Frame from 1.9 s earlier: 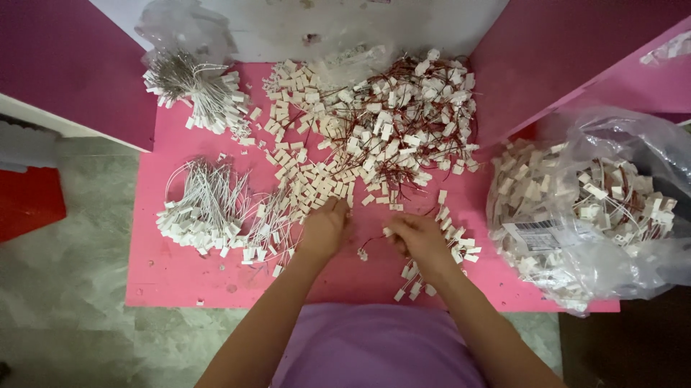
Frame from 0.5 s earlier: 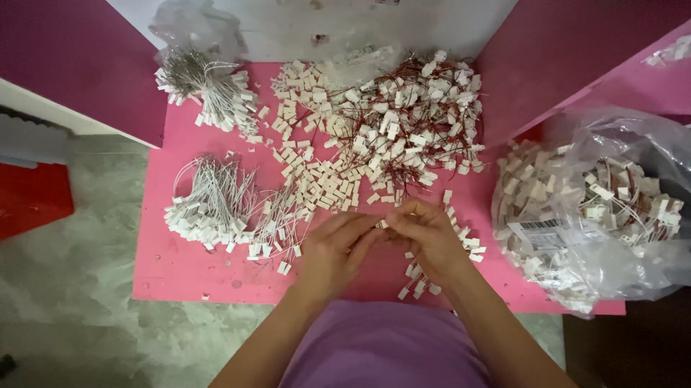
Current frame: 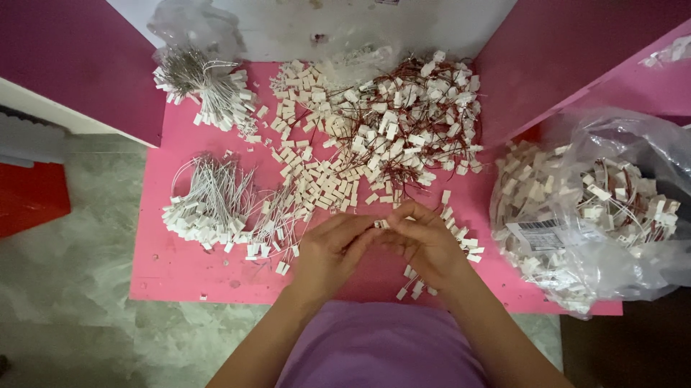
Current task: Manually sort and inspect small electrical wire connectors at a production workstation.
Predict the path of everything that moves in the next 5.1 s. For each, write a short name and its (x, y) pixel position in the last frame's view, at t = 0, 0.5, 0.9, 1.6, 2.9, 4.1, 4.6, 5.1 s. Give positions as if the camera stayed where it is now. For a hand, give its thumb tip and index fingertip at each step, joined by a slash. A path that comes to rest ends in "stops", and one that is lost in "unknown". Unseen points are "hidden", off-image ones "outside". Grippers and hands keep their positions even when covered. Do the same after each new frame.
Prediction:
red-wired white connector: (385, 230) (384, 232) (378, 238) (378, 256) hidden (353, 269) (378, 231) (376, 238)
white-wired connector: (286, 257) (286, 257) (286, 257) (287, 251) (328, 234) (340, 223) (361, 208) (362, 227)
left hand: (374, 233)/(371, 219) (373, 234)/(372, 223) (371, 245)/(365, 233) (293, 263)/(278, 253) (321, 247)/(321, 234) (332, 214)/(338, 215) (358, 223)/(361, 224) (363, 231)/(370, 231)
right hand: (396, 215)/(392, 218) (390, 220)/(386, 222) (384, 227)/(384, 231) (384, 223)/(383, 232) (351, 251)/(354, 244) (352, 245)/(357, 255) (383, 208)/(376, 206) (384, 208)/(379, 213)

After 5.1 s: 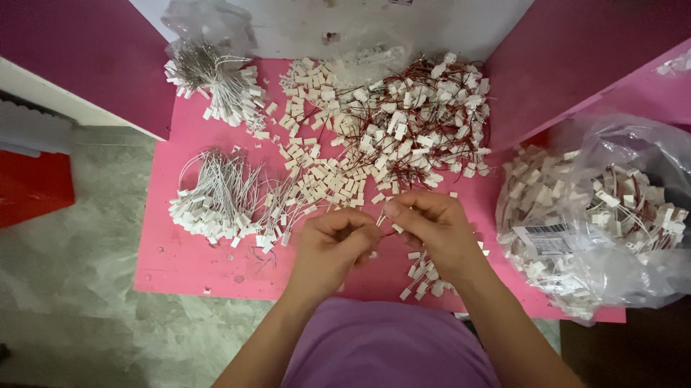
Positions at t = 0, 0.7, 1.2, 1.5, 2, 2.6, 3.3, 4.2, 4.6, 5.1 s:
white-wired connector: (373, 228) (358, 262) (346, 274) (331, 274) (323, 281) (322, 283) (322, 286) (354, 233) (349, 230) (347, 240)
left hand: (372, 232)/(378, 232) (363, 228)/(380, 241) (377, 237)/(382, 245) (373, 236)/(379, 246) (373, 241)/(379, 246) (370, 252)/(370, 260) (372, 248)/(367, 260) (366, 236)/(364, 235) stops
right hand: (393, 210)/(387, 215) (391, 212)/(389, 217) (389, 214)/(388, 222) (388, 216)/(384, 222) (387, 220)/(380, 220) (394, 208)/(388, 228) (374, 224)/(380, 238) (379, 225)/(375, 230) (390, 220)/(382, 225) (380, 229)/(376, 233)

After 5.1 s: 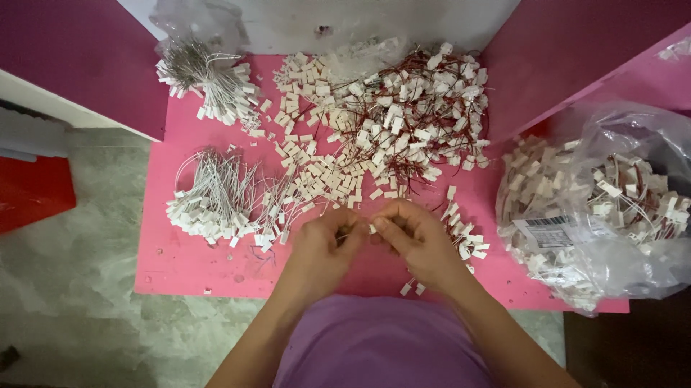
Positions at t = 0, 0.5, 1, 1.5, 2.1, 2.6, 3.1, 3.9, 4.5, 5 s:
red-wired white connector: (374, 228) (373, 227) (372, 230) (373, 236) (376, 231) (376, 242) (378, 241) (390, 247) (370, 251) (381, 236)
white-wired connector: (344, 236) (348, 233) (348, 232) (354, 238) (357, 233) (372, 235) (373, 234) (393, 244) (376, 246) (385, 233)
left hand: (362, 229)/(360, 230) (364, 230)/(357, 231) (364, 228)/(358, 229) (363, 232)/(354, 234) (363, 237)/(363, 217) (366, 240)/(365, 232) (370, 241)/(367, 231) (341, 218)/(334, 218) (373, 226)/(372, 222) (375, 220)/(379, 211)
right hand: (379, 224)/(374, 229) (380, 219)/(373, 226) (378, 220)/(373, 230) (377, 227)/(372, 239) (390, 218)/(384, 229) (389, 215)/(384, 235) (385, 216)/(376, 229) (413, 229)/(409, 239) (385, 228)/(380, 240) (397, 218)/(389, 228)

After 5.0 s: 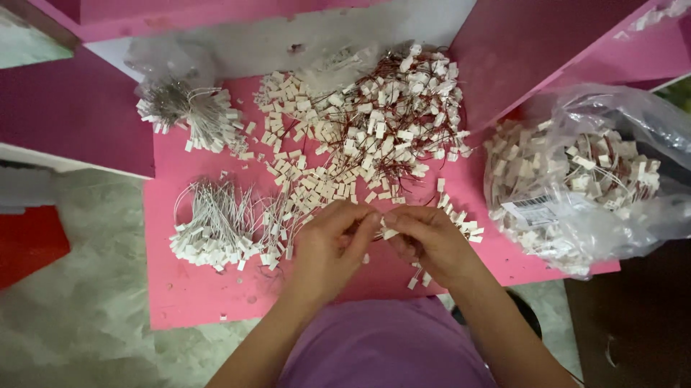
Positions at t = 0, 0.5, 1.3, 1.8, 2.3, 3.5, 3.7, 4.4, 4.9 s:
red-wired white connector: (380, 237) (372, 248) (357, 248) (360, 252) (367, 253) hidden hidden hidden hidden
white-wired connector: (383, 234) (373, 254) hidden hidden hidden hidden hidden hidden hidden
bunch of assembled wire connectors: (450, 226) (450, 226) (450, 226) (450, 226) (450, 226) (440, 234) (447, 228) (582, 132) (617, 131)
left hand: (372, 224)/(375, 214) (359, 247)/(367, 227) (342, 264)/(343, 242) (345, 264)/(352, 242) (355, 262)/(361, 246) (351, 280)/(353, 263) (349, 276)/(351, 262) (323, 269)/(322, 253) (332, 274)/(334, 259)
right hand: (391, 218)/(386, 228) (382, 236)/(372, 246) (374, 233)/(372, 237) (379, 238)/(376, 242) (379, 246)/(376, 244) (436, 224)/(471, 196) (451, 218)/(478, 196) (582, 149)/(611, 112) (611, 126)/(641, 101)

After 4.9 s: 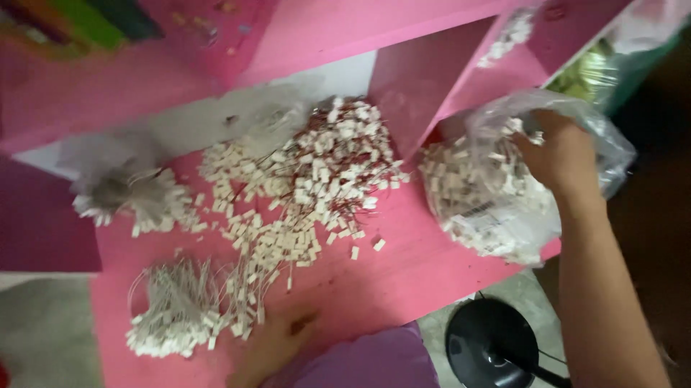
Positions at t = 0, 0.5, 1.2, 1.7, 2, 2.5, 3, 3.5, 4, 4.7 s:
bunch of assembled wire connectors: (523, 140) (525, 168) stops
handful of cream connector housings: hidden hidden hidden hidden hidden (234, 239) (234, 239) (234, 239) (242, 249) (261, 258)
left hand: (314, 326)/(314, 310) (312, 336)/(310, 322) (256, 281)/(229, 260) (245, 286)/(217, 272) (250, 287)/(218, 275) (267, 286)/(248, 267) (250, 265)/(249, 274) (289, 276)/(266, 249) (252, 265)/(240, 240) (288, 279)/(280, 253)
right hand: (513, 138)/(529, 115) (334, 236)/(345, 184) (362, 175)/(342, 155) (299, 247)/(272, 240) (308, 259)/(286, 241) (312, 261)/(306, 240) (309, 254)/(303, 224) (327, 205)/(328, 208) (299, 239)/(305, 236) (314, 272)/(300, 261)

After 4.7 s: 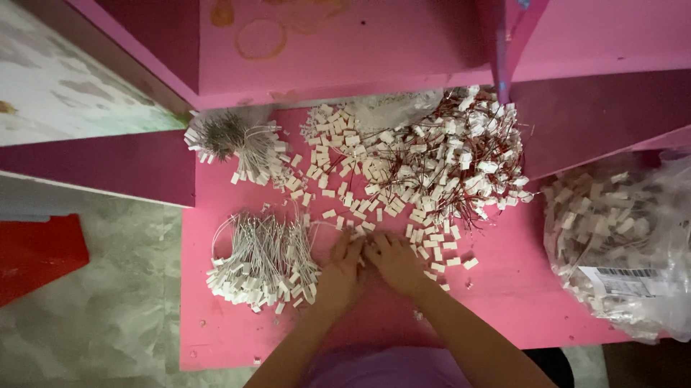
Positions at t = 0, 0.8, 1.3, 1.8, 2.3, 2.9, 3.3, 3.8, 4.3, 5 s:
handful of cream connector housings: (369, 250) (429, 259) (436, 276) (421, 305) (461, 383) outside outside outside outside outside
red-wired white connector: hidden hidden (382, 220) (385, 248) (377, 305) (376, 316) (366, 335) (373, 326) (375, 335) (400, 312)
left hand: (359, 261)/(358, 233) (368, 203)/(361, 199) (390, 214)/(387, 217) (385, 245)/(390, 245) (401, 274)/(403, 285) (396, 290)/(400, 296) (390, 302)/(391, 312) (392, 285)/(397, 294) (394, 304)/(396, 314) (401, 313)/(395, 321)
right hand: (379, 258)/(368, 243) (416, 232)/(408, 236) (414, 239)/(399, 244) (393, 261)/(388, 265) (428, 269)/(416, 275) (427, 285)/(416, 279) (443, 291)/(423, 280) (423, 296)/(411, 281) (438, 282)/(426, 284) (433, 285)/(416, 267)

